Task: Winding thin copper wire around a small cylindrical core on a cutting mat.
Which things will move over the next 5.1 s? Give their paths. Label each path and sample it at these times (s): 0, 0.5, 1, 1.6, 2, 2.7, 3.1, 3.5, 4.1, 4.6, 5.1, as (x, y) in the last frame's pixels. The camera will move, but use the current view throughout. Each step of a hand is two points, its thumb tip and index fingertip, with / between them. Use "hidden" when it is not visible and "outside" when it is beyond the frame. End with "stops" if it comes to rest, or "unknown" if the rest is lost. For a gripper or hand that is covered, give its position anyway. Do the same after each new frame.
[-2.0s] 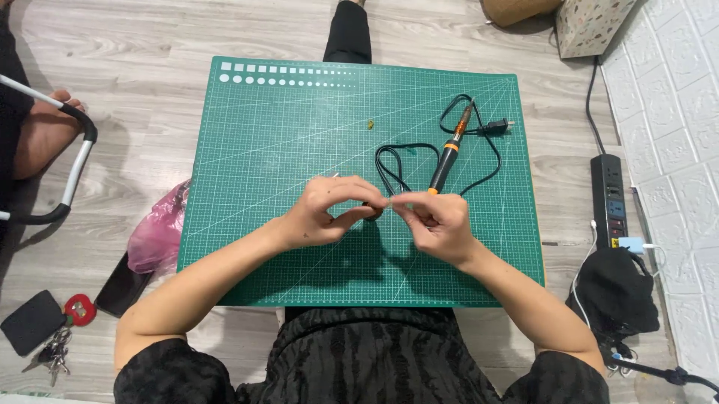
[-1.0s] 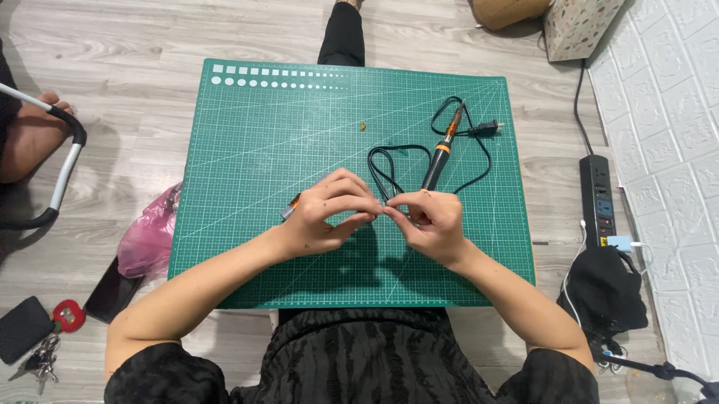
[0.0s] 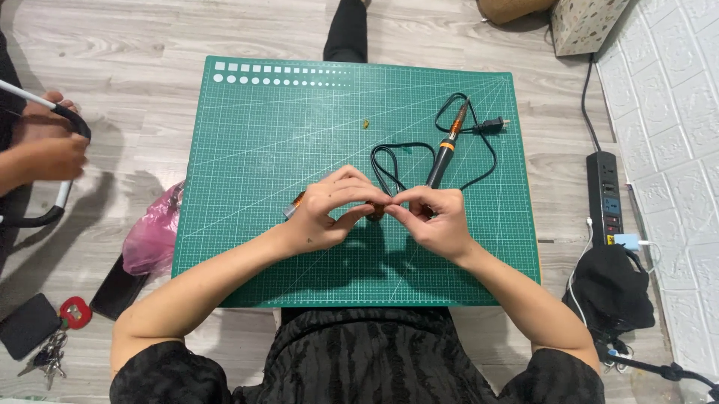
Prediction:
left hand: (374, 205)/(389, 201) (380, 209)/(386, 199) (367, 202)/(386, 195) (374, 203)/(383, 191) (376, 204)/(391, 199) (376, 205)/(395, 204) (384, 211)/(388, 206) (375, 208)/(384, 202) (381, 209)/(386, 195) (382, 204)/(395, 192) (387, 211)/(397, 197)
right hand: (389, 206)/(389, 205) (387, 207)/(389, 204) (387, 208)/(385, 188) (388, 204)/(380, 189) (391, 205)/(387, 191) (391, 214)/(385, 199) (386, 215)/(377, 200) (382, 214)/(368, 199) (388, 209)/(381, 197) (392, 203)/(393, 191) (392, 208)/(390, 193)

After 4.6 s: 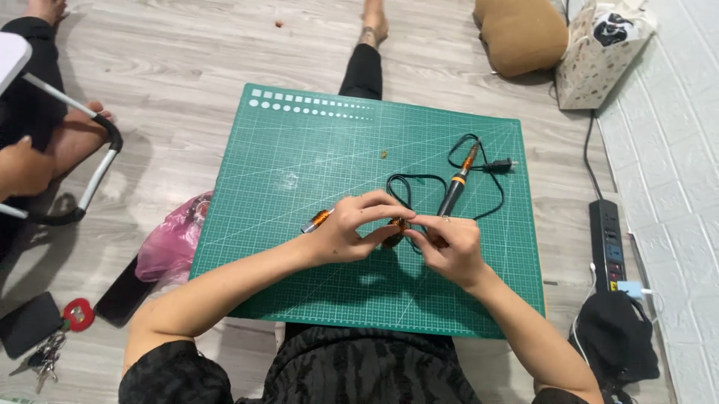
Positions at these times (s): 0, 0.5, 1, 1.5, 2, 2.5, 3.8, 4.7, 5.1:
small dark cylindrical core with copper winding: (394, 232) (398, 233) (396, 234) (391, 234) (392, 235) (393, 235) (393, 248) stops
left hand: (400, 226)/(413, 215) (404, 233)/(415, 220) (401, 230)/(412, 220) (403, 239)/(409, 225) (398, 237)/(409, 227) (396, 235)/(410, 225) (406, 242)/(409, 243) (398, 234)/(407, 233) (401, 235)/(408, 237)
right hand: (408, 226)/(409, 215) (407, 231)/(407, 217) (409, 229)/(404, 217) (404, 235)/(405, 228) (405, 236)/(405, 227) (405, 237)/(402, 223) (404, 244)/(392, 229) stops

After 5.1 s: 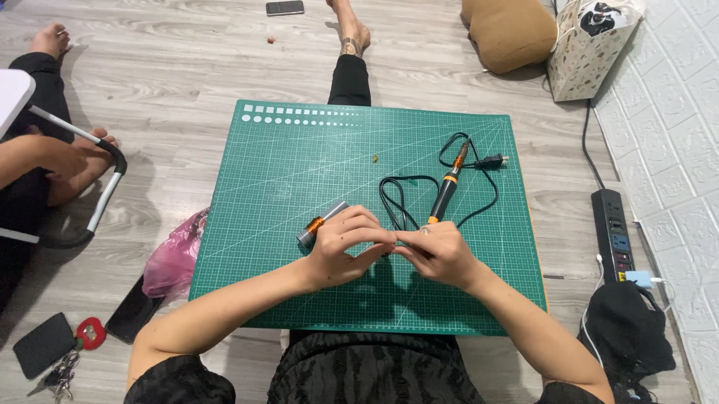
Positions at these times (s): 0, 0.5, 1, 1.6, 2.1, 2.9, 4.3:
left hand: (392, 239)/(397, 240) (386, 236)/(394, 234) (391, 240)/(395, 232) (385, 236)/(395, 225) stops
right hand: (395, 244)/(387, 233) (395, 239)/(394, 237) (398, 237)/(399, 238) (396, 233)/(395, 220) (401, 234)/(403, 230) (397, 237)/(401, 231) (395, 241)/(395, 238)

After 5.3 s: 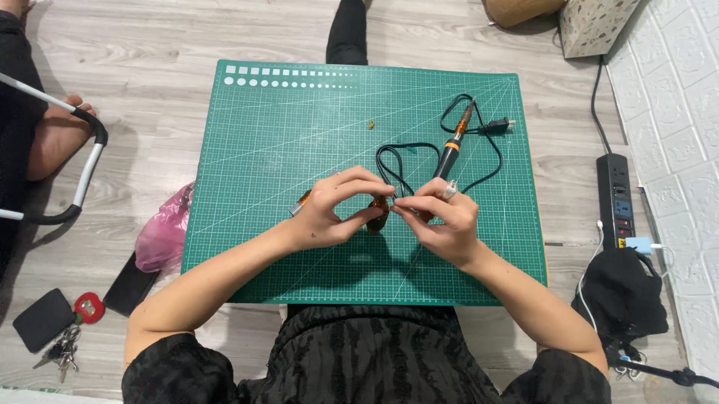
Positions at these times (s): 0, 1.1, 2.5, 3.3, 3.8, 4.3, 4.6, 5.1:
left hand: (382, 209)/(392, 192) (376, 212)/(388, 200) (372, 219)/(389, 211) (374, 213)/(387, 206) (371, 209)/(393, 218) (384, 223)/(385, 224) (376, 210)/(384, 215) (382, 209)/(384, 209)
right hand: (401, 200)/(398, 200) (397, 206)/(399, 205) (389, 216)/(401, 211) (386, 218)/(394, 210) (379, 229)/(380, 217) (382, 229)/(378, 219) (382, 218)/(373, 211) (384, 217)/(376, 205)

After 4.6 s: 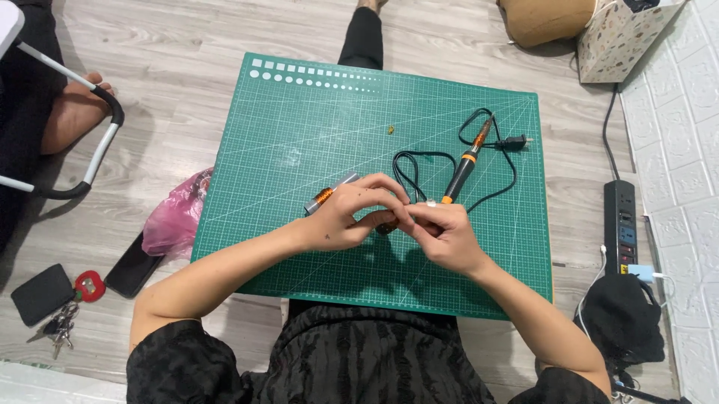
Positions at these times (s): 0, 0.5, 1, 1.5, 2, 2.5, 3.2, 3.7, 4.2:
left hand: (395, 213)/(403, 220) (401, 213)/(404, 213) (391, 191)/(401, 204) (391, 197)/(400, 207) (396, 215)/(400, 216) (395, 210)/(402, 201) (388, 203)/(400, 213) (398, 216)/(404, 192) (388, 192)/(397, 189)
right hand: (399, 222)/(391, 214) (401, 222)/(394, 209) (403, 214)/(403, 213) (415, 208)/(414, 209) (416, 208)/(416, 208) (409, 211)/(410, 211) stops

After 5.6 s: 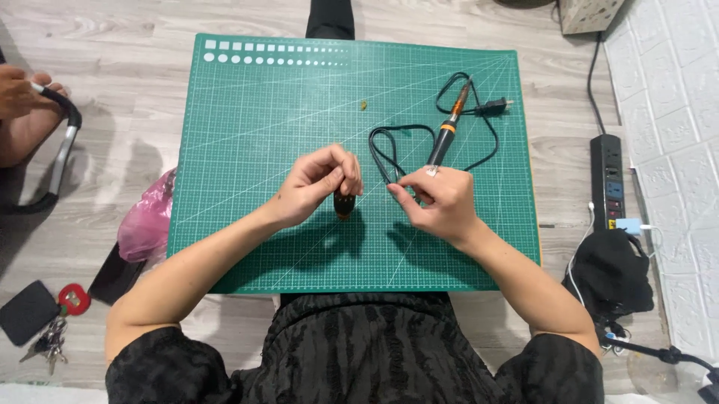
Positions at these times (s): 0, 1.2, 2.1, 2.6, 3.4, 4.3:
thin copper wire: (375, 189) (389, 179) (387, 181) (384, 177) stops
left hand: (344, 167)/(350, 179) (342, 167)/(351, 184) (344, 168)/(353, 188) (343, 167)/(354, 185) (352, 177)/(365, 168) (350, 171)/(361, 179)
right hand: (391, 181)/(403, 188) (415, 172)/(441, 186) (413, 170)/(439, 179) (412, 167)/(436, 182) (410, 164)/(444, 185) (405, 165)/(429, 184)

